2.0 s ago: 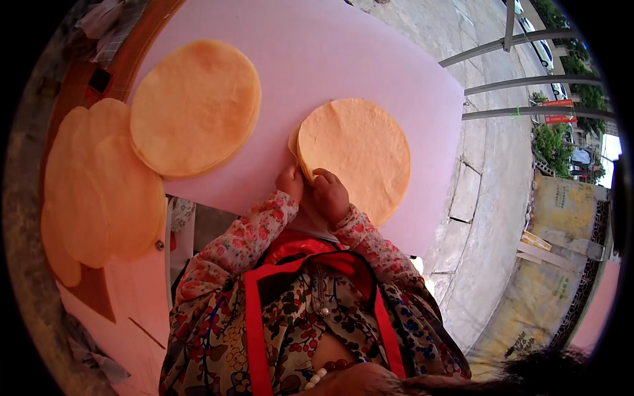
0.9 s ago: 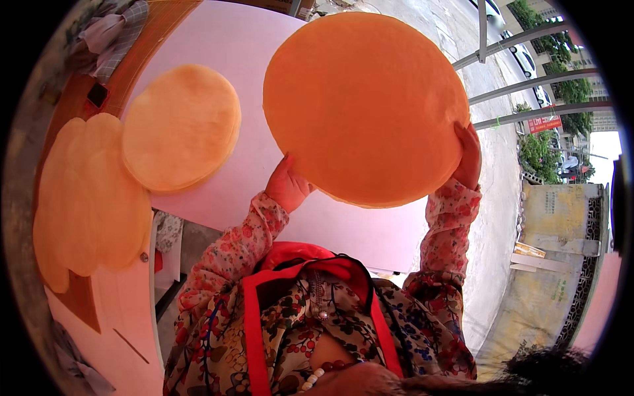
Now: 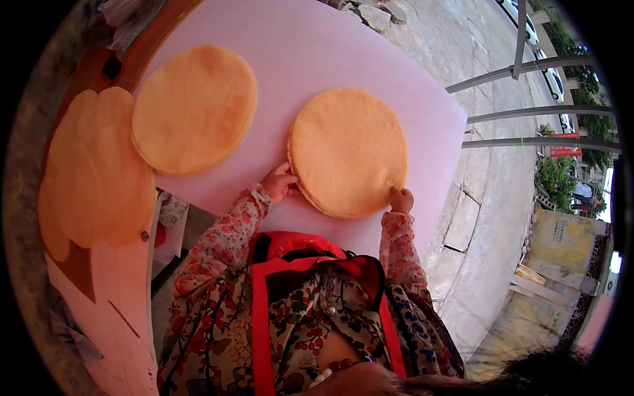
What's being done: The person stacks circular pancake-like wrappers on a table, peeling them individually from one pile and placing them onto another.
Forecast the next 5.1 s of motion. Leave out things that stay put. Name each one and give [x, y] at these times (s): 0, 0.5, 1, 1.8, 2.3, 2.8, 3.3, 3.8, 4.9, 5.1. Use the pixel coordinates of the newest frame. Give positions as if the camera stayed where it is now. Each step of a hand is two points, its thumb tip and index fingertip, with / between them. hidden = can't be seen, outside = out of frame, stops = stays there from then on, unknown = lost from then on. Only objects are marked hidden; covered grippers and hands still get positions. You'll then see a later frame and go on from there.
thin stack of round wrappers: [348, 152] [347, 150] [349, 151] [351, 149] [353, 149] [344, 149] [353, 151] [351, 147] [348, 118] [232, 66]
left hand: [298, 175]/[304, 163] [308, 168]/[306, 162] [305, 170]/[302, 166] [308, 163]/[312, 165] [303, 163]/[308, 165] [299, 164]/[303, 168] [299, 166]/[305, 167] [295, 163]/[296, 166] [267, 102]/[274, 108] [142, 105]/[155, 106]
right hand: [394, 187]/[396, 187] [310, 185]/[320, 168] [310, 187]/[317, 188] [343, 177]/[343, 176] [314, 182]/[314, 176] [391, 155]/[390, 154] [308, 180]/[316, 177] [306, 187]/[313, 180] [420, 87]/[414, 71] [351, 25]/[344, 8]

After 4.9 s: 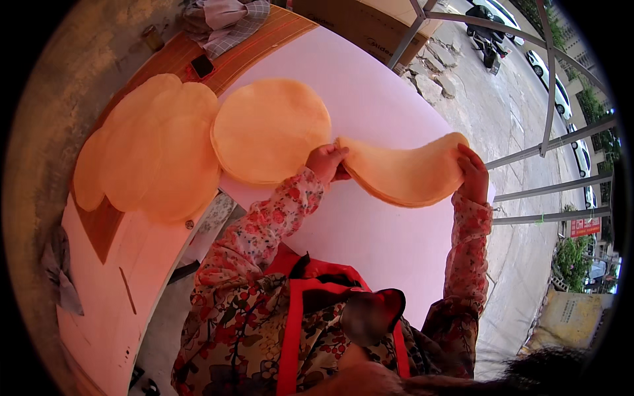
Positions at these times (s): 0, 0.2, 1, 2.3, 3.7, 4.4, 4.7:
thin stack of round wrappers: [404, 175] [304, 104] [225, 105] [242, 104] [290, 165] [58, 197] [58, 197]
thick stack of round wrappers: [270, 131] [270, 131] [270, 131] [276, 136] [317, 177] [252, 169] [252, 169]
left hand: [347, 147]/[350, 154] [256, 109]/[264, 116] [240, 174]/[234, 177] [248, 181]/[247, 184] [185, 192]/[181, 188] [140, 207]/[143, 209] [135, 204]/[137, 198]
right hand: [461, 159]/[458, 146] [422, 103]/[419, 88] [337, 143]/[341, 135] [328, 159]/[328, 159] [344, 196]/[350, 177] [146, 187]/[141, 177] [133, 201]/[130, 188]

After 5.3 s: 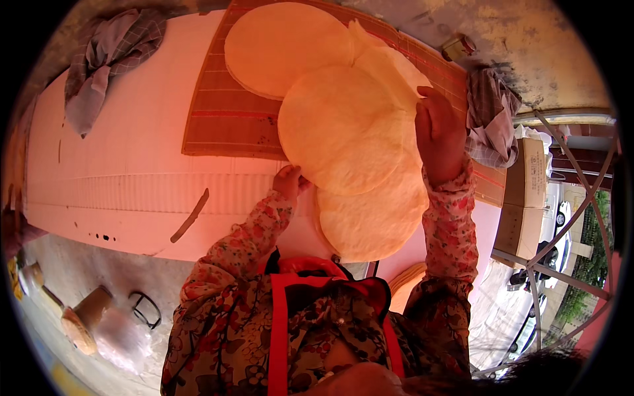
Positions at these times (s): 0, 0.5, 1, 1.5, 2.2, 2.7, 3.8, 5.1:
bunch of round golden wrappers: [381, 99] [340, 125] [350, 123] [422, 154] [378, 201] [380, 202] [375, 202] [384, 193]
left hand: [298, 165]/[304, 166] [304, 167]/[310, 170] [313, 180]/[316, 180] [322, 211]/[314, 204] [326, 228]/[330, 215] [338, 226]/[341, 221] [331, 221]/[330, 221] [293, 199]/[301, 194]
right hand: [421, 107]/[418, 102] [327, 176]/[328, 172] [349, 165]/[350, 157] [405, 223]/[403, 212] [344, 239]/[349, 230] [338, 236]/[349, 224] [341, 264]/[345, 255] [433, 230]/[433, 224]

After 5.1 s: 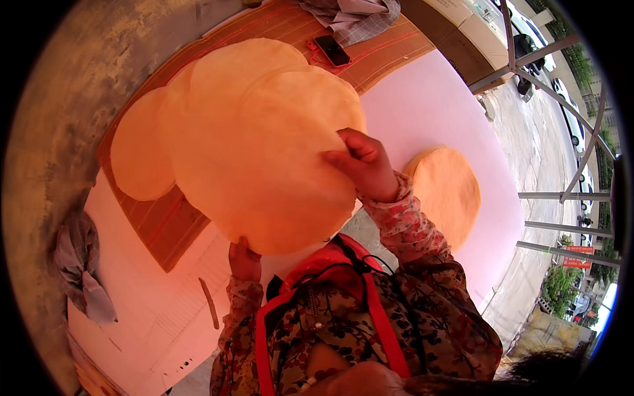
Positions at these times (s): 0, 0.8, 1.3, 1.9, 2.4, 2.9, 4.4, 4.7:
bunch of round golden wrappers: [269, 173] [274, 182] [273, 180] [349, 179] [463, 201] [449, 203] [448, 200] [438, 199]
left hand: [241, 236]/[245, 225] [212, 205]/[215, 196] [216, 185]/[208, 176] [261, 172]/[261, 160] [425, 197]/[422, 189] [407, 205]/[403, 199] [402, 193]/[395, 180] [307, 164]/[297, 158]
right hand: [327, 158]/[324, 152] [337, 170]/[342, 162] [337, 169]/[341, 161] [402, 177]/[413, 156] [494, 204]/[499, 190] [479, 198]/[483, 185] [449, 216]/[455, 199] [428, 203]/[430, 187]

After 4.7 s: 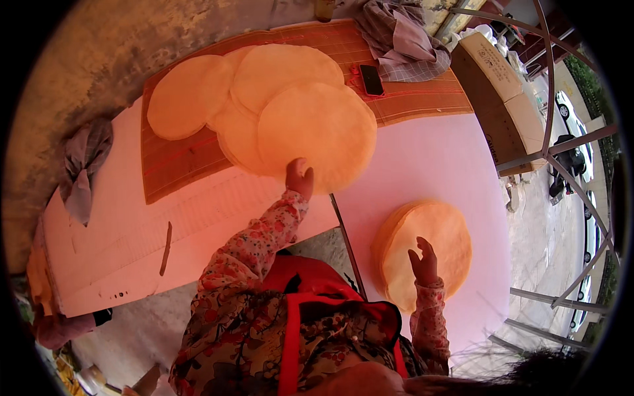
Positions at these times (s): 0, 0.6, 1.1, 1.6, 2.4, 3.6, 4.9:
bunch of round golden wrappers: [317, 137] [323, 135] [367, 87] [326, 128] [348, 94] [299, 67] [289, 83]
left hand: [309, 169]/[304, 160] [276, 146]/[277, 145] [268, 150]/[267, 150] [276, 147]/[278, 148] [274, 152]/[277, 151] [262, 114]/[266, 111] [267, 119]/[271, 123]
right hand: [409, 252]/[418, 238] [275, 169]/[284, 147] [366, 88]/[365, 83] [289, 139]/[290, 137] [343, 90]/[339, 91] [280, 83]/[278, 83] [283, 112]/[278, 107]

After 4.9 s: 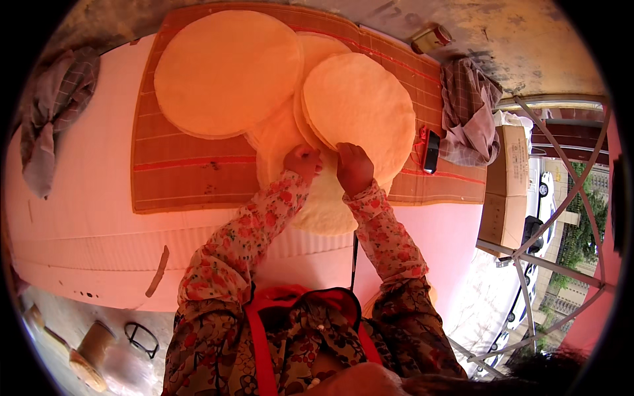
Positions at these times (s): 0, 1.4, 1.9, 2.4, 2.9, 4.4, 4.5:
bunch of round golden wrappers: [359, 117] [342, 164] [401, 135] [342, 166] [396, 120] [344, 167] [346, 167]
left hand: [317, 151]/[318, 156] [296, 194]/[296, 198] [282, 198]/[278, 197] [299, 193]/[300, 200] [272, 192]/[271, 191] [306, 194]/[312, 197] [309, 194]/[314, 198]
right hand: [342, 156]/[340, 148] [318, 213]/[317, 203] [429, 181]/[431, 174] [306, 208]/[311, 203] [394, 184]/[399, 177] [310, 210]/[313, 203] [312, 208]/[316, 202]

